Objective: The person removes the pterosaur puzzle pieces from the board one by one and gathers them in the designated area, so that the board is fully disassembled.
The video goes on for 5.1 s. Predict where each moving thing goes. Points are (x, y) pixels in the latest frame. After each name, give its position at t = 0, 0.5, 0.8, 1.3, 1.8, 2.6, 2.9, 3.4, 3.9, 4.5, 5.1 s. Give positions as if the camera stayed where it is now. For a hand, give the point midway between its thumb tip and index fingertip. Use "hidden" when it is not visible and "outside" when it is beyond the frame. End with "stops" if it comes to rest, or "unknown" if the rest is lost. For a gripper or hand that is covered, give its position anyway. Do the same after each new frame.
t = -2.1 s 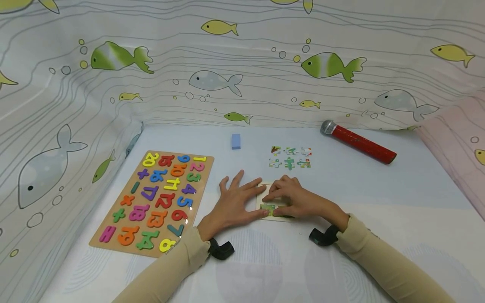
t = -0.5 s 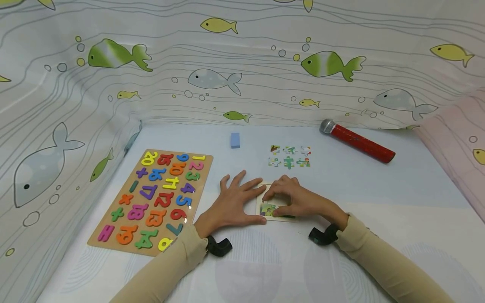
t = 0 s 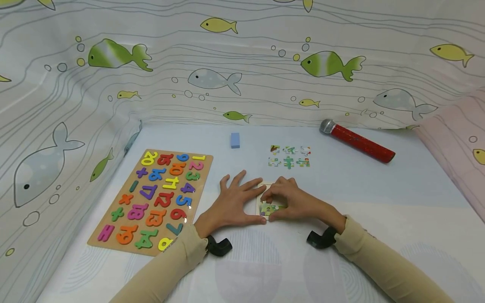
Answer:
green and purple corner puzzle piece: (265, 210) (265, 208) (265, 206) (266, 202) (274, 189) (277, 174) (275, 175) stops
right hand: (262, 212) (259, 212) (260, 210) (261, 203) (269, 190) (272, 176) stops

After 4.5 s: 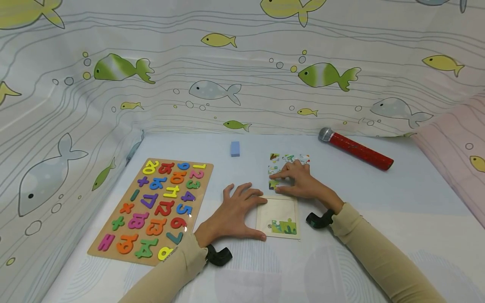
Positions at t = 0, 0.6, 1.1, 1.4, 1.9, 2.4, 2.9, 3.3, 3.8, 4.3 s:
right hand: (269, 186) (269, 185) (269, 186) (272, 191) (274, 208) (273, 219) (274, 224) stops

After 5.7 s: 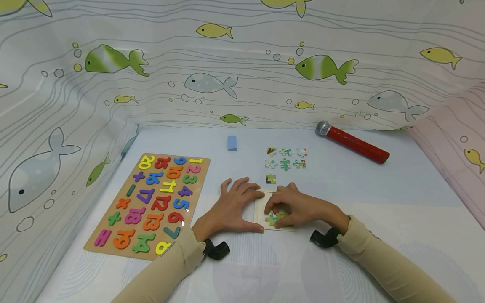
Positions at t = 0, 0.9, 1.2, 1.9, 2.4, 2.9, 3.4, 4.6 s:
green edge puzzle piece with tabs: (274, 218) (275, 219) (275, 219) (275, 219) (277, 213) (287, 195) (292, 185) (288, 183)
right hand: (267, 223) (272, 220) (272, 220) (270, 216) (273, 210) (284, 192) (291, 182) (287, 179)

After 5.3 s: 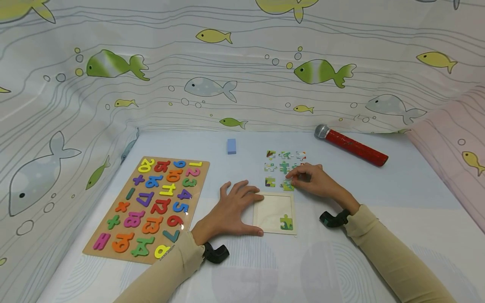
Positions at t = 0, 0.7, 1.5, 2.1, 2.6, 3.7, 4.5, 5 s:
right hand: (286, 182) (286, 187) (285, 186) (283, 189) (279, 202) (279, 225) (282, 228) (282, 228)

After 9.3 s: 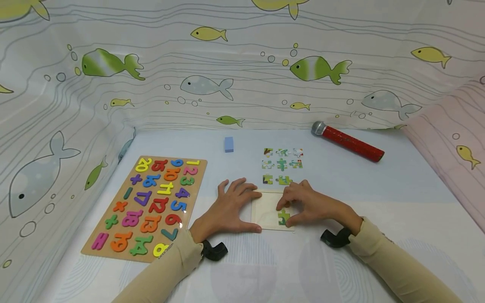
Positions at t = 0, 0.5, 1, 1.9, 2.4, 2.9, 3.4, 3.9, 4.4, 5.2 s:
green leafy corner puzzle piece: (284, 219) (284, 219) (284, 220) (284, 222) (284, 216) (298, 192) (303, 184) (303, 181) stops
right hand: (279, 220) (280, 222) (281, 221) (280, 220) (280, 214) (293, 189) (300, 181) (299, 178) (297, 176) (296, 175)

